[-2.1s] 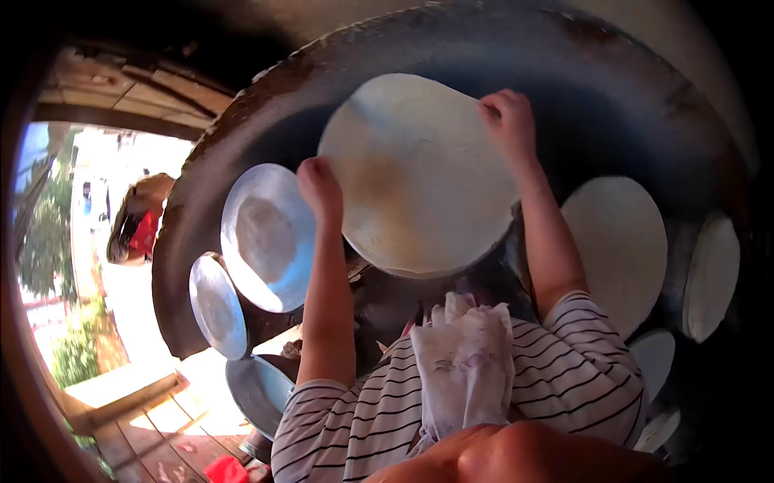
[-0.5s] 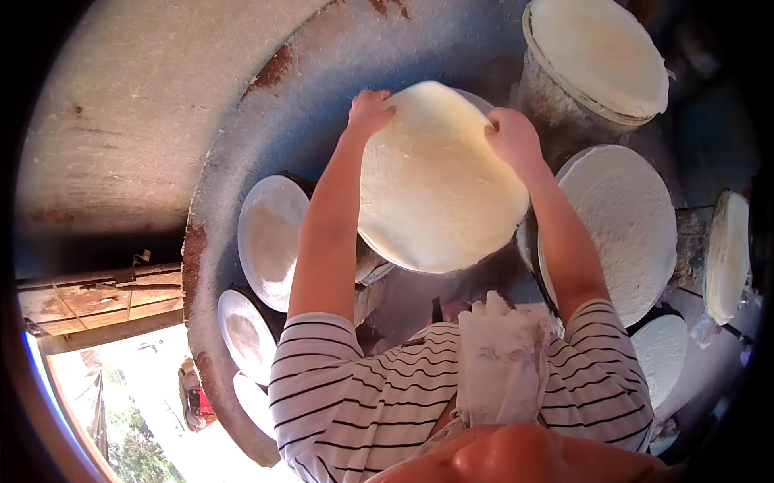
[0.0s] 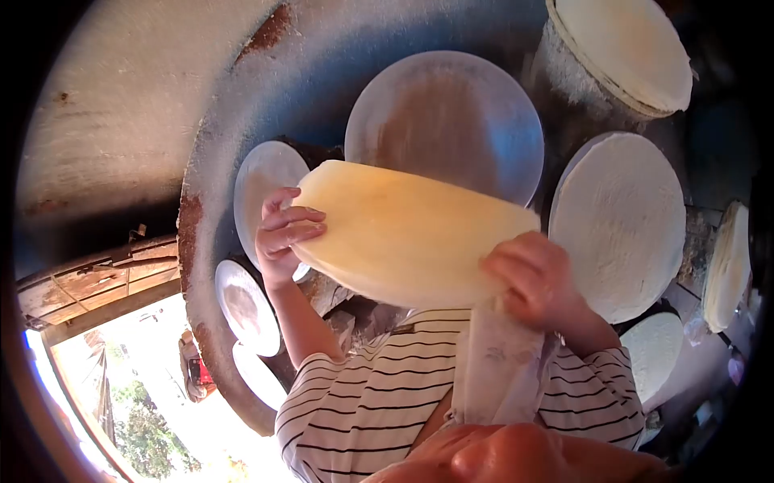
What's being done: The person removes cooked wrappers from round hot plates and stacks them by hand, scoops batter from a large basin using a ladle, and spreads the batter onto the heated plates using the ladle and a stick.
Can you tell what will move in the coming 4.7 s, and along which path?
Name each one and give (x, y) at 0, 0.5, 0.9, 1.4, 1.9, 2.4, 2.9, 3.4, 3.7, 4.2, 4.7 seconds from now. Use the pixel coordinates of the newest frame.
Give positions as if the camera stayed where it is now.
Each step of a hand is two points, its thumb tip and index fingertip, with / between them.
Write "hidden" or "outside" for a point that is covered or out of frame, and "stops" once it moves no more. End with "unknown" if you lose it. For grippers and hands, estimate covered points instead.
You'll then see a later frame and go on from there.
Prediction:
large round thin wrapper: (414, 235) (588, 287) hidden (733, 273) (727, 276) stops
metal ladle: hidden hidden hidden hidden hidden (351, 416) (345, 440) (345, 423) (340, 417) (332, 425) outside
long flat wooden spreading stick: hidden hidden hidden hidden hidden (366, 409) (347, 407) (347, 410) (342, 400) (344, 407) (265, 462)
left hand: (321, 239)/(323, 227) (652, 256)/(654, 233) unknown
right hand: (509, 279)/(491, 260) (650, 363)/(658, 363) unknown

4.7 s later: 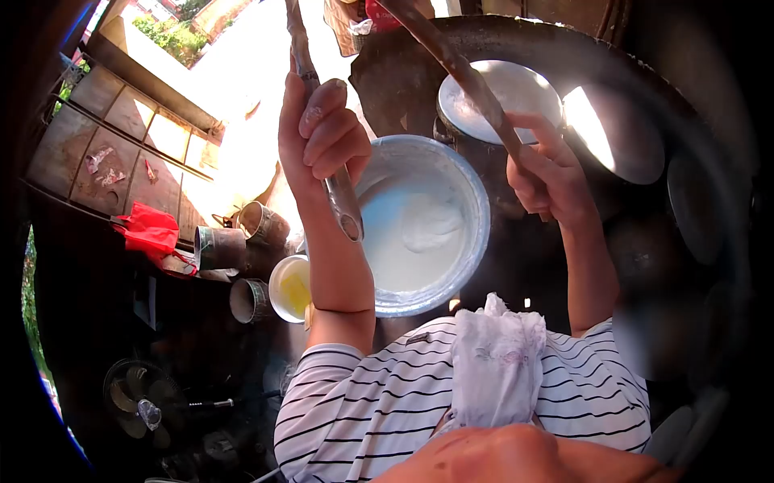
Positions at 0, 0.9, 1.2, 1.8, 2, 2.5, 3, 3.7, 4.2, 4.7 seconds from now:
metal ladle: (308, 78) (737, 341) hidden (721, 369) (728, 358) (735, 333) (734, 314) (737, 317) (738, 325) (735, 314)
long flat wooden spreading stick: (466, 82) (708, 325) (680, 409) (690, 382) (685, 393) (699, 377) (703, 367) (700, 367) (707, 363) (717, 351)
left hand: (294, 78)/(304, 119) (737, 332)/(733, 332) unknown
right hand: (522, 149)/(502, 120) (665, 375)/(676, 373) (661, 423)/(666, 423) (679, 395)/(685, 396) (677, 403)/(685, 400) (695, 389)/(701, 388) (694, 375)/(700, 373) (696, 393)/(702, 386) (704, 399)/(710, 391) (713, 383)/(718, 375)

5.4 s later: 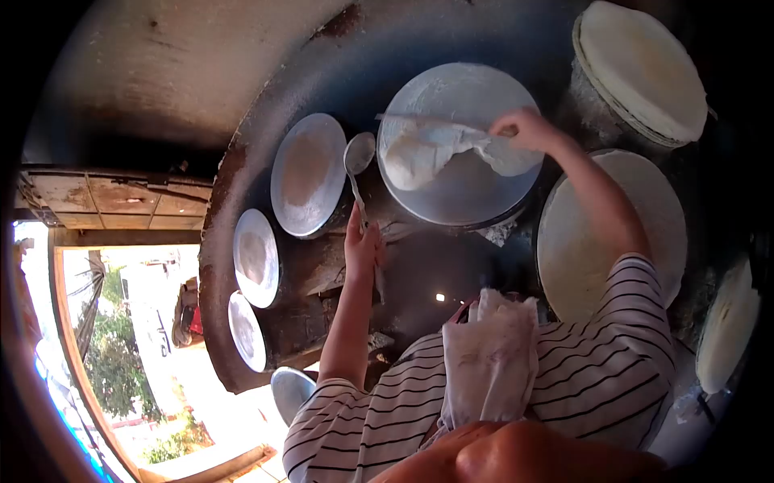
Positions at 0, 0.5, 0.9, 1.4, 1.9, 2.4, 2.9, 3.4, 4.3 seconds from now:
metal ladle: (359, 203) (339, 214) (266, 243) (276, 232) (379, 213) (405, 199) (398, 244) (249, 199) (290, 159)
long flat wooden spreading stick: (447, 124) (486, 192) (384, 214) (448, 209) (482, 216) (485, 231) (413, 209) (480, 242) (310, 166)
left hand: (374, 224)/(359, 202) (343, 243)/(341, 215) (280, 269)/(268, 239) (289, 262)/(277, 229) (377, 250)/(382, 208) (408, 189)/(396, 205) (401, 238)/(391, 246) (243, 194)/(240, 205) (291, 161)/(293, 151)
right hand: (513, 157)/(495, 149) (571, 227)/(556, 222) (382, 239)/(392, 225) (436, 233)/(448, 222) (493, 253)/(502, 239) (494, 266)/(498, 252) (442, 267)/(446, 253) (470, 268)/(480, 255) (317, 192)/(318, 183)

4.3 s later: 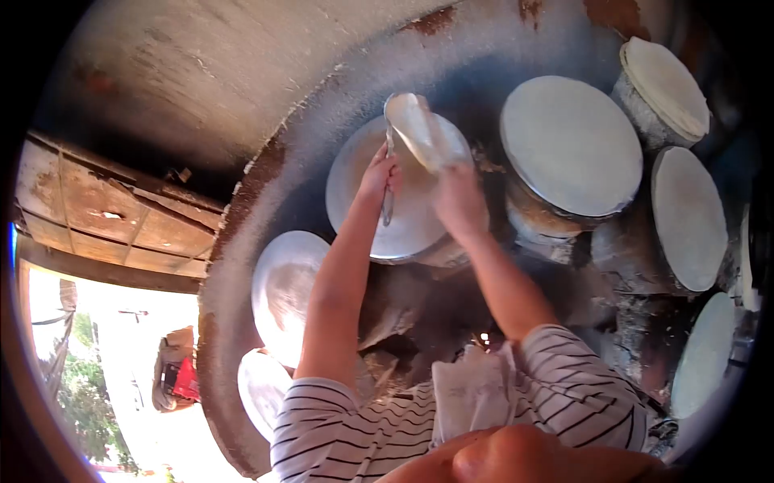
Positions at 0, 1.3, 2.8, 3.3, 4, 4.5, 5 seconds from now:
metal ladle: (391, 147) (305, 209) (377, 281) (322, 257) (319, 284) (386, 201) (406, 233)
long flat wooden spreading stick: (439, 151) (428, 115) (435, 160) (410, 254) (429, 252) (472, 188) (455, 232)
left hand: (395, 149)/(395, 138) (318, 218)/(302, 206) (407, 289)/(376, 283) (363, 274)/(313, 254) (356, 310)/(315, 281) (390, 208)/(394, 202) (415, 225)/(419, 238)
right hand: (448, 185)/(447, 174) (467, 144)/(453, 138) (477, 116)/(460, 127) (442, 264)/(430, 254) (469, 286)/(463, 273) (506, 218)/(498, 202) (482, 271)/(479, 262)

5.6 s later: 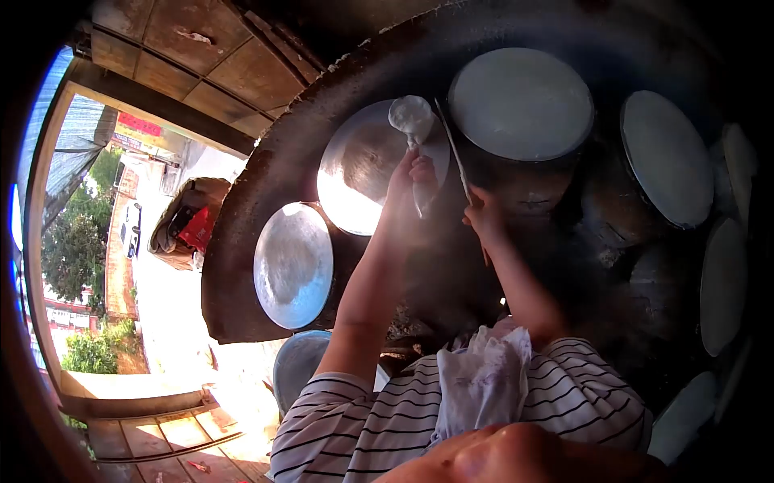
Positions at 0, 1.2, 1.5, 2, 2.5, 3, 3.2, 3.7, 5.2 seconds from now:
metal ladle: (414, 147) (327, 172) (317, 189) (346, 214) (378, 231) (396, 262) (374, 250) (330, 274) (361, 157)
long flat wooden spreading stick: (460, 169) (387, 127) (372, 136) (365, 130) (351, 147) (386, 170) (376, 166) (442, 171) (442, 156)
left hand: (415, 145)/(410, 163) (338, 194)/(326, 177) (337, 209)/(325, 199) (368, 225)/(343, 214) (410, 252)/(383, 238) (431, 282)/(402, 272) (406, 263)/(377, 261) (363, 291)/(330, 280) (387, 194)/(365, 173)
right hand: (467, 209)/(465, 185) (423, 154)/(414, 146) (413, 149)/(400, 147) (413, 122)/(400, 123) (399, 125)/(383, 130) (427, 113)/(413, 126) (416, 123)/(400, 134) (513, 147)/(500, 147) (470, 181)/(463, 169)

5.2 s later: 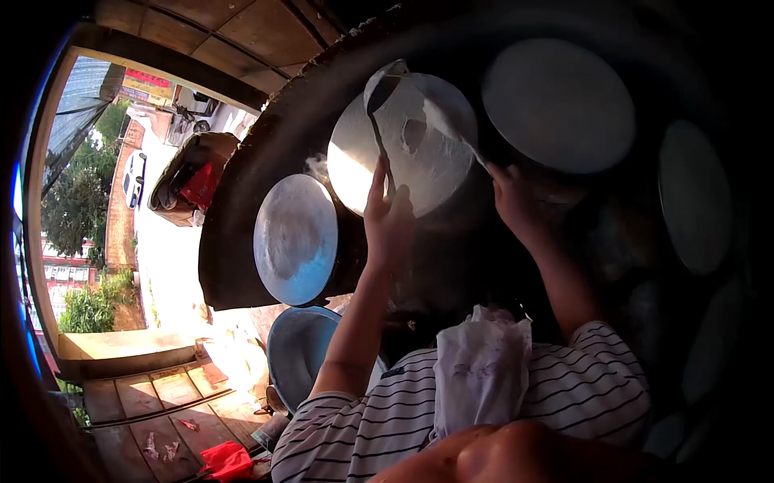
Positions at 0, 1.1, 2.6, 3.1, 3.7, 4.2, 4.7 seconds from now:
metal ladle: (381, 145) (390, 198) (255, 396) (257, 405) (266, 270) (283, 226) (259, 249)
long flat wooden spreading stick: (469, 147) (467, 133) (278, 370) (283, 383) (349, 249) (303, 213) (303, 223)
left hand: (407, 192)/(384, 162) (385, 203)/(383, 227) (260, 400)/(270, 414) (258, 404)/(261, 418) (265, 268)/(268, 285) (286, 231)/(280, 216) (265, 256)/(259, 242)
right hand: (495, 181)/(491, 166) (491, 177)/(491, 163) (306, 375)/(299, 368) (317, 392)/(309, 383) (368, 279)/(364, 259) (322, 251)/(314, 230) (332, 256)/(326, 249)

